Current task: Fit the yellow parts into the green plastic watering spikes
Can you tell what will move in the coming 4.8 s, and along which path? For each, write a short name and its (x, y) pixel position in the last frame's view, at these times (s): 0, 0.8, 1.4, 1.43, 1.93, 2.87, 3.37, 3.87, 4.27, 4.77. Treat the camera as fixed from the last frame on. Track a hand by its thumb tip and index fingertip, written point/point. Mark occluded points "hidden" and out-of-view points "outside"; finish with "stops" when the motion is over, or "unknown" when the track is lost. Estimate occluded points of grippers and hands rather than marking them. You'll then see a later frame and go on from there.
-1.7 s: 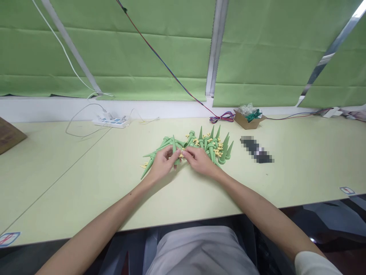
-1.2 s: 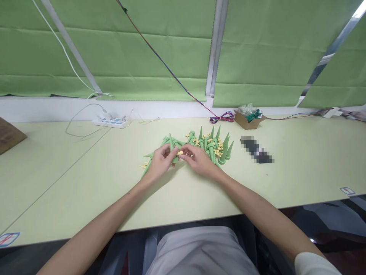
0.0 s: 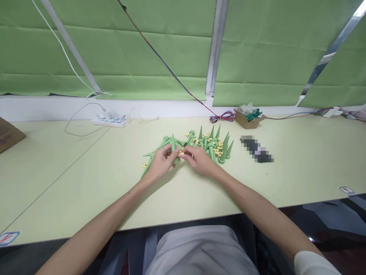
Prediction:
right hand: (180, 155)/(184, 160) (180, 155)/(185, 161) (181, 155)/(185, 161) (181, 155)/(185, 162) (181, 156)/(184, 160) (182, 156)/(183, 159) (181, 156)/(183, 159) (182, 157)/(183, 162) (180, 158)/(184, 162) (175, 164)/(178, 162)

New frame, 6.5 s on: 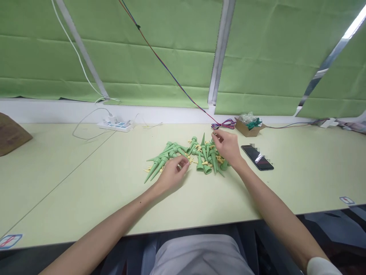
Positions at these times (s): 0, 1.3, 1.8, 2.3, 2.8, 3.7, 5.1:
green plastic watering spike: hidden hidden hidden hidden (192, 153) (187, 157) (184, 171)
left hand: (189, 163)/(189, 166) (190, 169)/(190, 174) (191, 170)/(190, 178) (191, 171)/(190, 178) (190, 168)/(190, 173) (189, 165)/(189, 152) (186, 168)/(187, 164)
right hand: (214, 134)/(212, 136) (193, 152)/(196, 152) (187, 151)/(187, 148) (187, 146)/(187, 147) (193, 145)/(198, 154) (187, 148)/(192, 157) (190, 163)/(190, 164)

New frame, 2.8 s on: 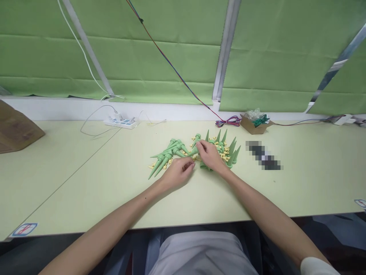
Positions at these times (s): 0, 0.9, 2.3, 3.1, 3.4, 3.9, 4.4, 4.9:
green plastic watering spike: (195, 150) (191, 154) (188, 168) stops
left hand: (193, 165)/(194, 170) (192, 162)/(193, 149) (190, 165)/(190, 161) (190, 165)/(190, 160) (191, 165)/(190, 161) (184, 150)/(182, 158) (181, 148)/(180, 157) (186, 151)/(186, 157)
right hand: (197, 142)/(202, 151) (190, 145)/(196, 155) (193, 160)/(193, 161) (195, 159)/(193, 160) (195, 158)/(193, 159) (189, 154)/(187, 157) (186, 153)/(186, 153) (189, 152)/(189, 157)

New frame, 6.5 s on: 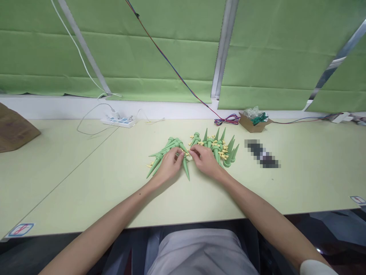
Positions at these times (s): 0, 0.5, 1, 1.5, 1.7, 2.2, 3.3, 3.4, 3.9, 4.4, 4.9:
green plastic watering spike: (186, 165) (186, 164) (186, 163) (186, 164) (186, 164) (186, 162) (186, 149) (185, 150) (187, 152) (187, 148) (189, 146)
small yellow valve part: (188, 152) (187, 153) (187, 153) (186, 153) (187, 153) (188, 152) (192, 147) (190, 147) (191, 146) stops
left hand: (184, 152)/(183, 158) (185, 150)/(181, 157) (185, 150)/(182, 158) (186, 152)/(183, 158) (186, 152)/(185, 157) (186, 152)/(187, 158) (180, 144)/(183, 160) (182, 144)/(185, 161) (187, 150)/(185, 160) (189, 154)/(191, 153) (186, 149)/(185, 152)
right hand: (190, 151)/(191, 156) (188, 154)/(190, 159) (188, 153)/(190, 159) (188, 153)/(190, 160) (188, 152)/(192, 159) (189, 151)/(193, 158) (191, 143)/(194, 151) (190, 145)/(193, 152) (190, 146)/(194, 152) (190, 146)/(195, 153) (193, 142)/(197, 150)

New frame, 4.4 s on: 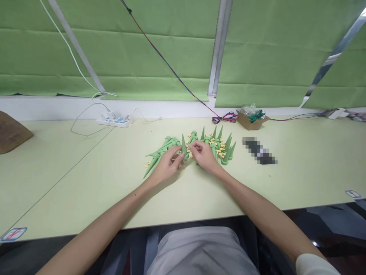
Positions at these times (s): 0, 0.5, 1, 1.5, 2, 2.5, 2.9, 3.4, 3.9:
left hand: (186, 153)/(188, 152) (183, 148)/(182, 151) (185, 148)/(185, 162) (188, 155)/(183, 160) (187, 155)/(183, 156) (180, 143)/(184, 161) (183, 145)/(186, 160) (188, 151)/(186, 156) (186, 155)/(186, 152)

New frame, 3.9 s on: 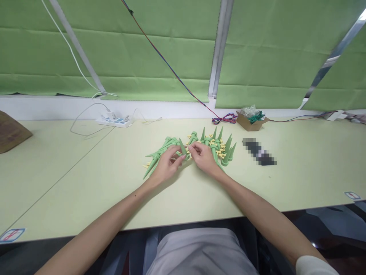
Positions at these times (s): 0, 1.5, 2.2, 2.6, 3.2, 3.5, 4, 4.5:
left hand: (186, 155)/(186, 153) (187, 151)/(184, 160) (188, 156)/(183, 152) (188, 156)/(183, 152) (181, 145)/(184, 160) (182, 146)/(186, 163) (185, 150)/(183, 161) (188, 155)/(186, 155)

